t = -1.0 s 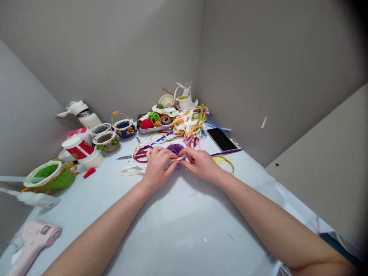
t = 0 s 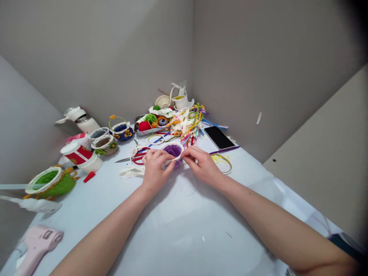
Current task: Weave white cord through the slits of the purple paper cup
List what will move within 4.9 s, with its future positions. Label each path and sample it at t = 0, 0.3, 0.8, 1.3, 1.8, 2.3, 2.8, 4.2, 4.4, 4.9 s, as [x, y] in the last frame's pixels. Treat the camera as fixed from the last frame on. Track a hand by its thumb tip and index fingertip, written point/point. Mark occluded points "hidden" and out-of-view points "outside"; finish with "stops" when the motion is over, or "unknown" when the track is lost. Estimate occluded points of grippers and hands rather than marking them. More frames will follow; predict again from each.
right hand: [185, 157]/[181, 159] [184, 158]/[181, 159] [182, 160]/[180, 162] [181, 162]/[179, 163] [181, 161]/[178, 162] [181, 161]/[179, 162] [176, 160]/[183, 158] unknown

